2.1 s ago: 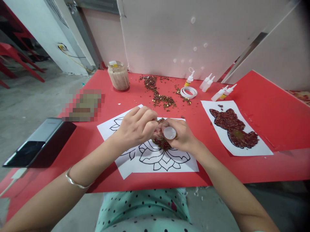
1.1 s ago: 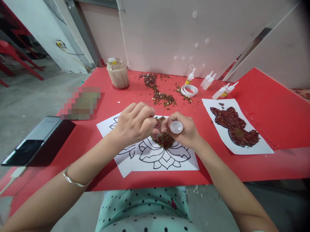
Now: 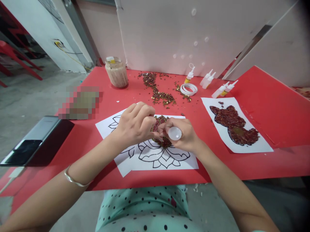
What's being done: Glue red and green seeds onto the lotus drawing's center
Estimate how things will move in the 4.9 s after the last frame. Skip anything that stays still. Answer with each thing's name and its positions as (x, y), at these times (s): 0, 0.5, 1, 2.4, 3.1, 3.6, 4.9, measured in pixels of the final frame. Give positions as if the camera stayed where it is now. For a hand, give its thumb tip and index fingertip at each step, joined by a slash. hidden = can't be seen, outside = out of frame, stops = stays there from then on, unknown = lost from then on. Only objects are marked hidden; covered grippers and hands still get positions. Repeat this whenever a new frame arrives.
clear glue bottle with yellow label: (174, 133) (180, 128) (170, 129) (177, 132) (182, 130) (174, 139) (175, 138)
left hand: (165, 131)/(153, 126) (165, 132)/(151, 125) (161, 125)/(156, 132) (167, 126)/(153, 125) (163, 126)/(154, 138) (158, 124)/(153, 135) (160, 128)/(153, 135)
right hand: (163, 133)/(169, 135) (163, 131)/(171, 129) (160, 132)/(165, 130) (163, 129)/(169, 132) (166, 126)/(172, 129) (164, 134)/(164, 135) (165, 135)/(163, 138)

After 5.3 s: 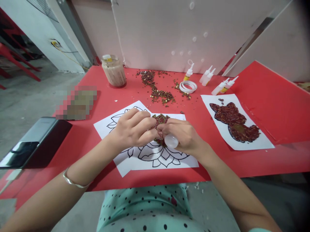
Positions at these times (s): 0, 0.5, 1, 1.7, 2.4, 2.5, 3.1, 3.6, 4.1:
clear glue bottle with yellow label: (171, 140) (176, 134) (170, 140) (173, 135) (167, 141) (167, 141) (167, 138) (169, 140) (173, 132)
left hand: (157, 125)/(151, 135) (162, 129)/(153, 135) (157, 127)/(152, 134) (162, 130)/(154, 134) (161, 129)/(154, 131) (162, 131)/(154, 132) (158, 127)/(154, 133) (158, 125)/(154, 130) (162, 128)/(153, 130)

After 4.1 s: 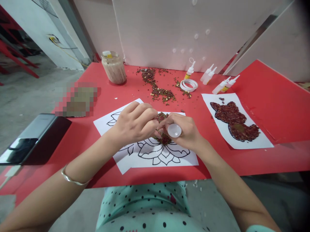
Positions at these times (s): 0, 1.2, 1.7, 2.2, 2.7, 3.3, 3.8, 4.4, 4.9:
clear glue bottle with yellow label: (174, 130) (173, 135) (178, 135) (168, 137) (173, 134) (176, 132) (172, 135) (169, 139) (175, 138)
left hand: (163, 126)/(154, 128) (162, 125)/(157, 137) (157, 124)/(157, 136) (158, 124)/(158, 132) (162, 125)/(158, 132) (164, 135)/(150, 114) (164, 134)/(154, 116) (161, 132)/(157, 117) (163, 136)/(156, 116)
right hand: (164, 128)/(167, 132) (162, 129)/(164, 134) (164, 128)/(169, 135) (163, 131)/(160, 133) (163, 129)/(165, 134) (164, 131)/(168, 134) (163, 133)/(167, 137) (163, 133)/(165, 139) (162, 133)/(164, 137)

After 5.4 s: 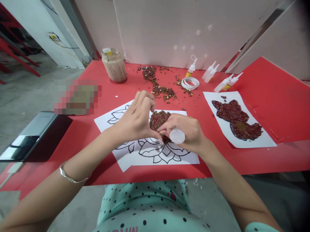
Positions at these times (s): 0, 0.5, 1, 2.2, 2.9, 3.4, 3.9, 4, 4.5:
clear glue bottle with yellow label: (177, 136) (175, 147) (175, 152) (173, 148) (173, 145) (182, 134) (186, 114) (186, 115) (177, 133)
left hand: (164, 143)/(154, 115) (160, 150)/(153, 113) (161, 152)/(153, 115) (159, 156)/(155, 120) (160, 158)/(157, 120) (161, 159)/(157, 118) (159, 126)/(153, 134) (160, 134)/(152, 151) (155, 118)/(153, 124)
right hand: (163, 133)/(166, 137) (162, 137)/(160, 143) (159, 140)/(161, 146) (162, 142)/(161, 150) (158, 143)/(163, 146) (160, 135)/(174, 134) (176, 114)/(180, 110) (173, 115)/(178, 113) (163, 130)/(164, 130)

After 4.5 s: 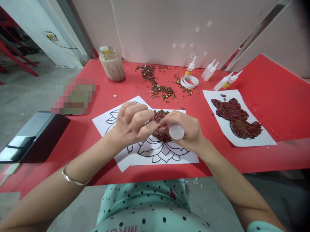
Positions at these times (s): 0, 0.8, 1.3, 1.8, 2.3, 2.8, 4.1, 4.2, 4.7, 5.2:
clear glue bottle with yellow label: (176, 132) (173, 132) (173, 135) (173, 129) (173, 129) (175, 130) (176, 127) (178, 123) (192, 110) (195, 105)
left hand: (154, 117)/(151, 123) (154, 116)/(151, 127) (159, 120)/(155, 130) (164, 120)/(154, 126) (156, 116)/(155, 123) (157, 114)/(153, 121) (162, 117)/(162, 120) (165, 118)/(164, 118) (185, 106)/(181, 102) (178, 105)/(172, 100)
right hand: (162, 129)/(162, 130) (162, 127)/(162, 129) (164, 127)/(165, 133) (162, 129)/(163, 128) (166, 125)/(164, 129) (163, 126)/(164, 130) (168, 122)/(168, 126) (171, 121)/(171, 125) (175, 110)/(185, 112) (176, 110)/(189, 107)

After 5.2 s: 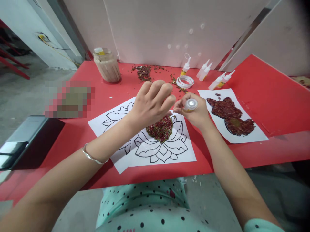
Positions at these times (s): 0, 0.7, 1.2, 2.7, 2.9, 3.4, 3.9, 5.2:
clear glue bottle with yellow label: (190, 105) (197, 101) (191, 102) (190, 102) (190, 104) (189, 106) (190, 105) (190, 108)
left hand: (174, 105)/(168, 100) (162, 106)/(161, 108) (180, 102)/(178, 106) (168, 98)/(169, 102) (170, 97)/(172, 101) (174, 96)/(174, 100) (179, 100)/(182, 102) (164, 87)/(161, 94)
right hand: (172, 110)/(185, 107) (185, 97)/(195, 94) (177, 101)/(188, 100) (175, 103)/(185, 100) (178, 101)/(188, 100) (180, 101)/(187, 100) (182, 100)/(189, 98) (184, 106)/(181, 89)

